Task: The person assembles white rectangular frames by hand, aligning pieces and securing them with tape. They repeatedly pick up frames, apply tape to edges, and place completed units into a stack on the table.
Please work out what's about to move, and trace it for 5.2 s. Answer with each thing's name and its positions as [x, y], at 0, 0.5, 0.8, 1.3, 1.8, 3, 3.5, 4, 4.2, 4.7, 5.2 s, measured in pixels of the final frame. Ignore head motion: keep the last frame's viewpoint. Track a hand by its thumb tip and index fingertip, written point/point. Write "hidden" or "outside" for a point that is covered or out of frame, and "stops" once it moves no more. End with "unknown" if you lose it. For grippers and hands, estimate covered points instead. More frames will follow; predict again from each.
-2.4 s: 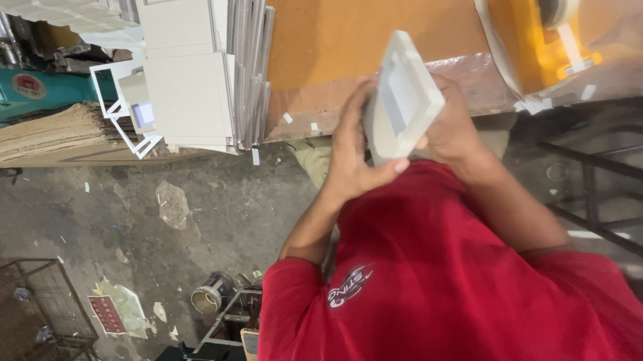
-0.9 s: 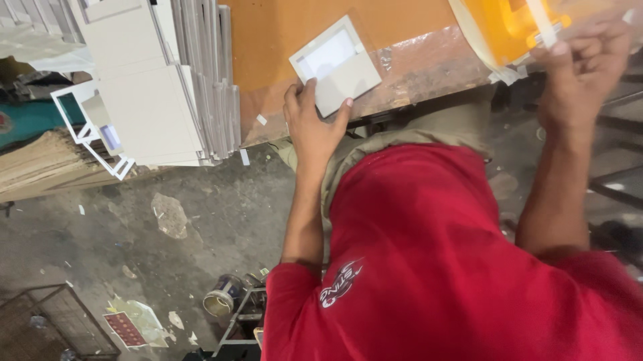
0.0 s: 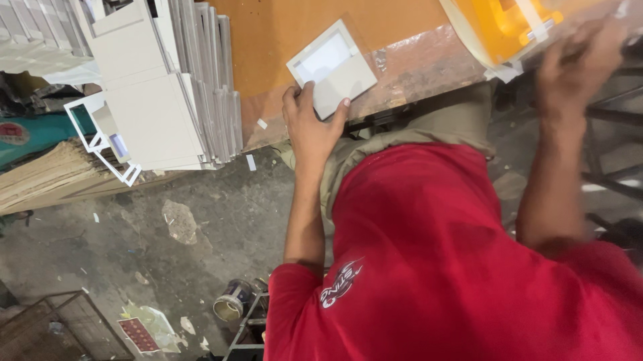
folded white cardboard frame: [332, 69] [340, 62] [342, 57] [340, 61] [350, 75] [317, 40] hidden hidden hidden hidden hidden
small piece of white tape: [623, 10] [446, 89] [372, 91] [368, 90] hidden hidden hidden hidden hidden hidden hidden
flat white cardboard blank with window: [138, 85] [138, 85] [138, 85] [138, 85] [138, 85] [138, 85] [138, 85] [138, 85] [138, 85] [163, 103] [132, 135]
left hand: [345, 104]/[310, 84] [344, 105]/[310, 37] [356, 98]/[310, 44] [357, 99]/[314, 46] [362, 123]/[302, 69] [355, 73]/[270, 40] unknown
right hand: [568, 39]/[596, 27] [452, 101]/[479, 82] [380, 97]/[391, 68] [370, 87]/[387, 64] [373, 105]/[393, 66] [386, 94]/[401, 66] [383, 95]/[394, 90] [382, 97]/[392, 90] [384, 100]/[393, 92] stops

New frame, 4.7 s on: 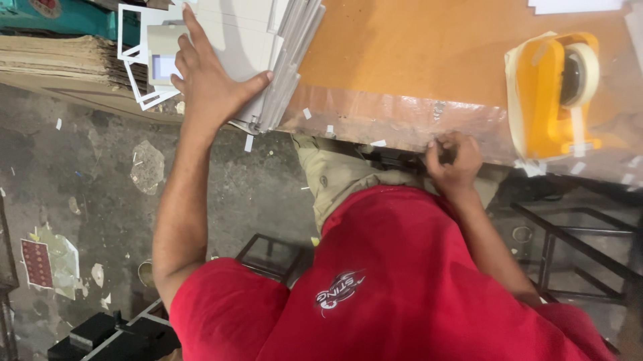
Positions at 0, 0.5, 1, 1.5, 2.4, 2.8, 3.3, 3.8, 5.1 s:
flat white cardboard blank with window: [241, 40] [197, 51] [391, 85] [422, 89] [416, 101] [419, 102] [424, 100] [426, 100] [428, 103]
flat white cardboard blank with window: hidden [237, 38] [237, 38] [237, 38] [237, 38] [240, 50] [176, 75] [190, 68] [426, 90]
left hand: [267, 80]/[182, 10] [207, 61]/[134, 5] [363, 124]/[372, 102] [383, 103]/[386, 96] [368, 129]/[354, 113] [269, 95]/[195, 29] [169, 73]/[158, 30] [199, 73]/[167, 26] [413, 128]/[393, 94]
right hand: [433, 142]/[446, 136] [434, 143]/[447, 138] [443, 131]/[454, 100] [447, 117]/[457, 97] [428, 125]/[432, 105] [429, 118]/[430, 105] [432, 119]/[434, 105] [432, 119]/[435, 106] [462, 104]/[442, 103]

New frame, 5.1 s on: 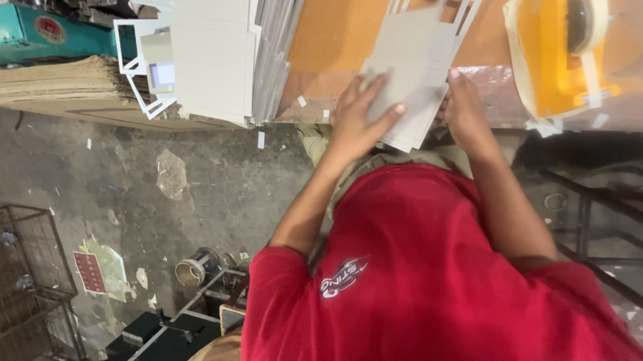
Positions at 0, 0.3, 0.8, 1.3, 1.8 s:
flat white cardboard blank with window: [412, 62] [412, 62] [414, 62] [418, 59] [431, 65]
flat white cardboard blank with window: [213, 40] [213, 40] [183, 71] [235, 87] [398, 69]
left hand: [399, 105]/[377, 71] [294, 64]/[236, 28] [187, 65]/[137, 26] [240, 103]/[216, 46] [264, 58]/[191, 29]
right hand: [450, 72]/[431, 74] [424, 93]/[425, 77] [423, 94]/[424, 78] [433, 82]/[430, 78] [416, 98]/[422, 80]

